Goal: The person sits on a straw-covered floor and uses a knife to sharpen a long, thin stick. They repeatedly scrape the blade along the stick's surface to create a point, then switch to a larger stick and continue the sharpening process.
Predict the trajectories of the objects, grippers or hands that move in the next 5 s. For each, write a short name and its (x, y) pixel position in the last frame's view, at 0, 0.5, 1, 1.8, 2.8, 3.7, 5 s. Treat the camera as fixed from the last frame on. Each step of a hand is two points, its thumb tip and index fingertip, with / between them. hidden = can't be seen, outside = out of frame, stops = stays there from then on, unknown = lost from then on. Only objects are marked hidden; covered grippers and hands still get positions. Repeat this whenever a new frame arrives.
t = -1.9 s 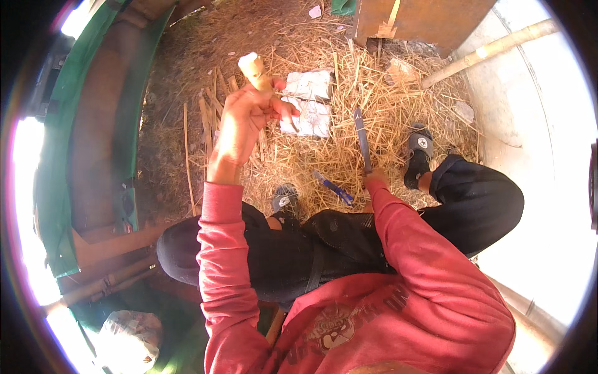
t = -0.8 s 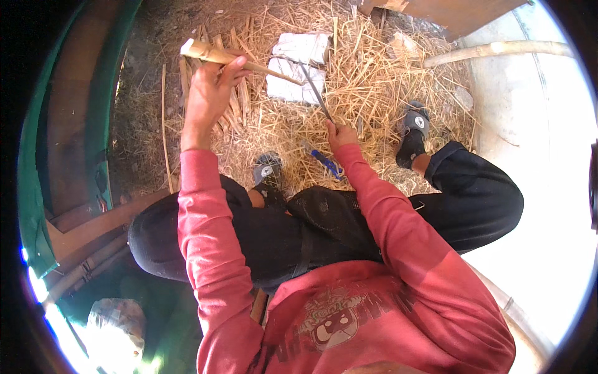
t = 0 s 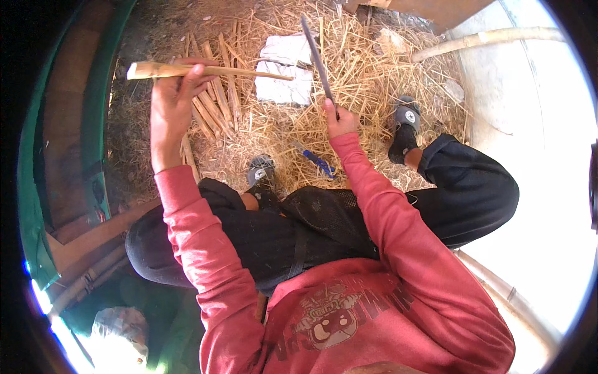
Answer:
long thin bamboo stick: (217, 71) (231, 81) (207, 79) (204, 66) (127, 35) (193, 33) (266, 51)
large dark-bladed knife: (321, 73) (315, 105) (316, 109) (329, 96) (334, 113) (336, 119) (336, 119)
blue utility knife: (317, 161) (317, 161) (317, 161) (317, 161) (317, 161) outside (333, 7)
left hand: (199, 64)/(207, 62) (213, 72)/(222, 72) (178, 71)/(183, 73) (155, 52)/(166, 68) (126, 64)/(155, 44) (205, 72)/(224, 48) (278, 91)/(283, 62)
right hand: (327, 102)/(327, 112) (324, 121)/(325, 135) (324, 126)/(332, 135) (333, 101)/(330, 100) (327, 169)/(334, 162) (361, 16)/(355, 11) (315, 33)/(334, 17)

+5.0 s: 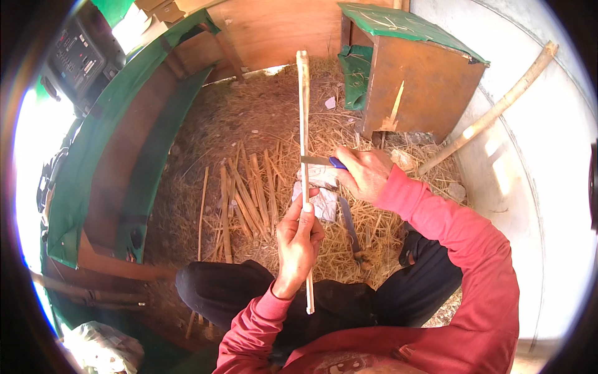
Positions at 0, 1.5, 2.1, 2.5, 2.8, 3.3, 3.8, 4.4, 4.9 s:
long thin bamboo stick: (306, 182) (330, 216) (335, 226) (346, 223) (346, 240) (344, 231) (347, 244) (329, 238) (329, 243)
blue utility knife: (337, 163) (347, 188) (432, 108) (374, 176) (425, 99) (369, 191) (363, 186) (350, 216) (359, 153)
left hand: (311, 206)/(314, 189) (321, 248)/(338, 240) (328, 272)/(335, 265) (333, 275)/(347, 267) (331, 299)/(337, 286) (343, 291)/(341, 274) (350, 291)/(349, 277) (324, 283)/(339, 286) (318, 272)/(336, 278)
right hand: (331, 173)/(342, 161) (343, 204)/(353, 188) (428, 108)/(432, 115) (369, 186)/(377, 175) (418, 99)/(428, 109) (367, 197)/(373, 187) (361, 192)/(364, 181) (348, 227)/(357, 210) (354, 157)/(367, 150)

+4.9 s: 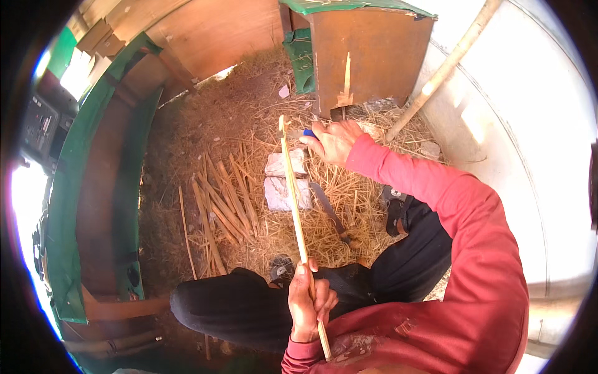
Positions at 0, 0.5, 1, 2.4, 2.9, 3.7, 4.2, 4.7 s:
long thin bamboo stick: (299, 234) (300, 235) (291, 238) (294, 232) (291, 243) (285, 232) (278, 235) (286, 241)
blue utility knife: (310, 134) (321, 144) (303, 203) (298, 184) (349, 71) (298, 202) (305, 215) (316, 125)
left hand: (296, 266)/(316, 268) (295, 272)/(316, 277) (288, 270)/(311, 272) (289, 272)/(301, 281) (287, 289)/(301, 300) (284, 271)/(306, 276) (277, 270)/(297, 276) (283, 276)/(301, 284)
right hand: (307, 139)/(320, 129) (309, 127)/(331, 153) (303, 218)/(314, 194) (300, 196)/(319, 187) (346, 80)/(348, 77) (303, 206)/(311, 185) (304, 227)/(310, 207) (309, 128)/(322, 120)

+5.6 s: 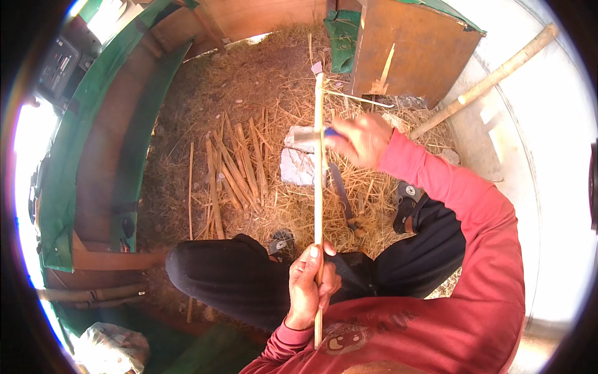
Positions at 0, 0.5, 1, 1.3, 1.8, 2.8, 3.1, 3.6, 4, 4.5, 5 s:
long thin bamboo stick: (319, 210) (324, 212) (307, 207) (316, 215) (313, 211) (331, 212) (328, 216) (317, 200) (314, 204) (323, 202) (325, 197)
blue utility knife: (330, 133) (350, 114) (324, 179) (338, 111) (331, 179) (351, 101) (352, 117) (335, 182) (341, 90) (340, 117) (341, 142)
left hand: (308, 247)/(331, 253) (311, 245)/(334, 252) (300, 248)/(325, 254) (305, 254)/(328, 259) (303, 248)/(326, 254) (317, 250)/(343, 253) (320, 247)/(344, 249) (312, 241)/(331, 227) (309, 251)/(331, 239) (317, 248)/(340, 239) (321, 233)/(330, 212)
right hand: (327, 144)/(338, 136) (338, 94)/(356, 127) (322, 190)/(334, 169) (331, 117)/(353, 114) (330, 189)/(340, 172) (347, 107)/(358, 97) (345, 103)/(361, 122) (333, 196)/(335, 170) (335, 109)/(344, 98) (338, 120)/(346, 107) (341, 150)/(346, 141)

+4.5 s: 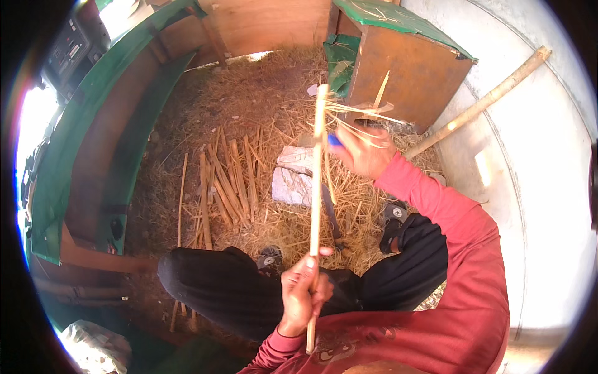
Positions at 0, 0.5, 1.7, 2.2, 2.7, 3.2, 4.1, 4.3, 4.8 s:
long thin bamboo stick: (316, 217) (317, 213) (302, 227) (298, 233) (287, 228) (297, 217) (271, 207) (269, 168) (286, 157)
blue utility knife: (335, 140) (333, 164) (323, 172) (317, 179) (319, 195) (315, 195) (308, 173) (319, 186) (323, 226)
left hand: (309, 259)/(330, 253) (313, 246)/(321, 227) (294, 243)/(320, 247) (293, 242)/(316, 244) (283, 243)/(303, 238) (290, 247)/(314, 247) (267, 184)/(288, 177) (275, 170)/(286, 168) (288, 157)/(285, 164)
right hand: (333, 142)/(341, 131) (334, 170)/(338, 163) (324, 181)/(332, 162) (313, 184)/(329, 189) (322, 204)/(330, 190) (311, 206)/(321, 182) (305, 174)/(315, 181) (304, 187)/(314, 191) (306, 228)/(312, 228)

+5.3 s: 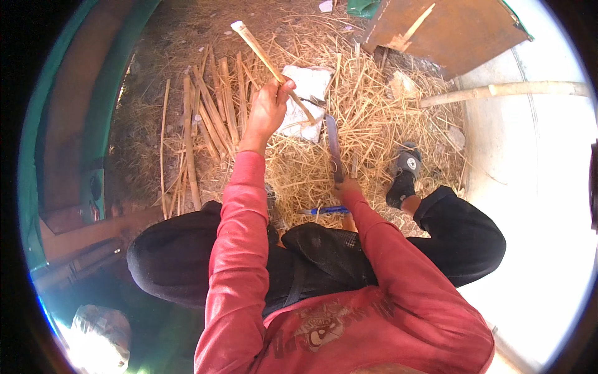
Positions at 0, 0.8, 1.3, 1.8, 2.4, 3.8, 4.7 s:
long thin bamboo stick: (280, 79) (283, 77) (276, 74) (289, 76) (278, 87) (280, 88) (260, 93)
large dark-bladed knife: (335, 152) (291, 178) (285, 161) (308, 160) (297, 189) (317, 177) (299, 174)
left hand: (291, 82)/(285, 84) (282, 68)/(278, 75) (282, 70)/(281, 73) (293, 78)/(287, 83) (280, 78)/(279, 81) (284, 84)/(283, 89) (260, 84)/(262, 83)
right hand: (334, 188)/(344, 179) (329, 157)/(334, 161) (337, 152)/(329, 164) (329, 161)/(339, 164) (335, 150)/(342, 155) (345, 149)/(341, 166) (345, 144)/(337, 157)

